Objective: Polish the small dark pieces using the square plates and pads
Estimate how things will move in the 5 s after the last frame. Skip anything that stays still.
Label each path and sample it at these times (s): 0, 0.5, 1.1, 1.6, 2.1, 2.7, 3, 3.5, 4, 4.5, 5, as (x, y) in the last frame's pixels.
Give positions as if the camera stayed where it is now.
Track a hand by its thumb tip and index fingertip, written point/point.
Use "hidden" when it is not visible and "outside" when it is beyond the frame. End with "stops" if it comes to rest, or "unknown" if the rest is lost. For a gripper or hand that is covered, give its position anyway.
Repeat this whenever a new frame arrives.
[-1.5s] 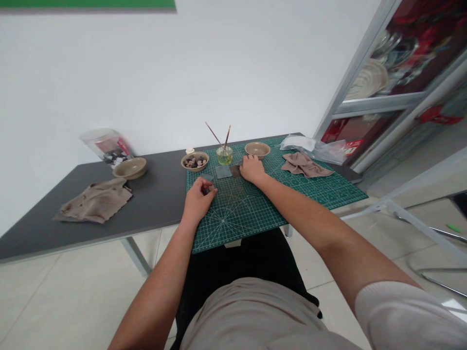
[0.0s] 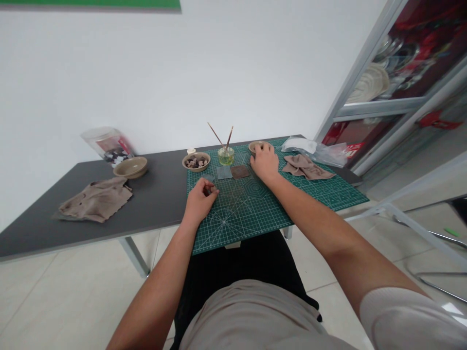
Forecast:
small dark piece: (208, 191) (207, 191) (208, 190) (208, 191) (211, 191) (215, 193) (216, 190) (220, 188) (218, 186) stops
brown square sanding pad: (240, 171) (240, 171) (238, 172) (238, 173) (247, 170) (236, 176) (236, 174) (236, 177) (230, 177) (235, 181) (230, 186)
tan shallow bowl: (260, 149) (250, 149) stops
left hand: (217, 191)/(213, 189) (216, 191)/(212, 189) (217, 191)/(213, 190) (216, 191)/(212, 190) (219, 194)/(215, 191) (222, 196)/(220, 194) (224, 193)/(223, 190) (227, 190)/(225, 188) (226, 189)/(223, 188) stops
right hand: (252, 157)/(255, 149) (247, 154)/(246, 156) (233, 177)/(235, 170) (236, 180)/(237, 172) (244, 177)/(243, 169) (235, 168)/(233, 172) (230, 174)/(232, 171) (234, 183)/(234, 180) (228, 182)/(231, 179) (229, 175)/(234, 175) (227, 178)/(234, 171)

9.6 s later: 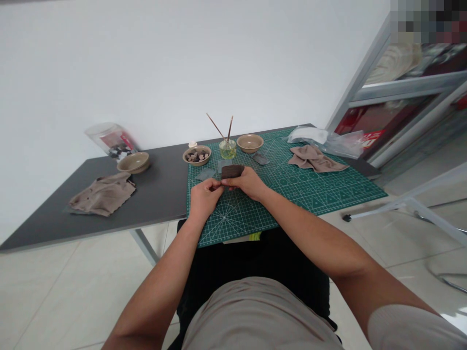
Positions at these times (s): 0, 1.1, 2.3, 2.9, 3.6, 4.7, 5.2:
left hand: (220, 188)/(221, 191) (223, 187)/(221, 190) (225, 186)/(221, 188) (225, 185)/(222, 187) (221, 181)/(218, 176) (223, 186)/(222, 190) (224, 185)/(223, 188)
right hand: (221, 183)/(223, 178) (220, 183)/(224, 180) (224, 181)/(228, 177) (226, 177)/(228, 175) (229, 174)/(229, 171) (220, 183)/(221, 179) (221, 179)/(224, 180)

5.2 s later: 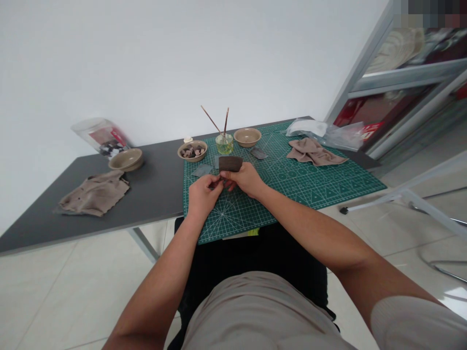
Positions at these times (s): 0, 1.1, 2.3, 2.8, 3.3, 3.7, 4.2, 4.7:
small dark piece: (216, 182) (214, 180) (216, 180) (216, 179) (219, 179) (218, 178) (208, 172) (215, 175)
left hand: (221, 181)/(221, 184) (218, 180)/(220, 181) (222, 180)/(220, 178) (220, 181)/(218, 179) (221, 182)/(218, 180) (221, 181)/(217, 180) (212, 174)/(205, 176) (219, 178)/(219, 174)

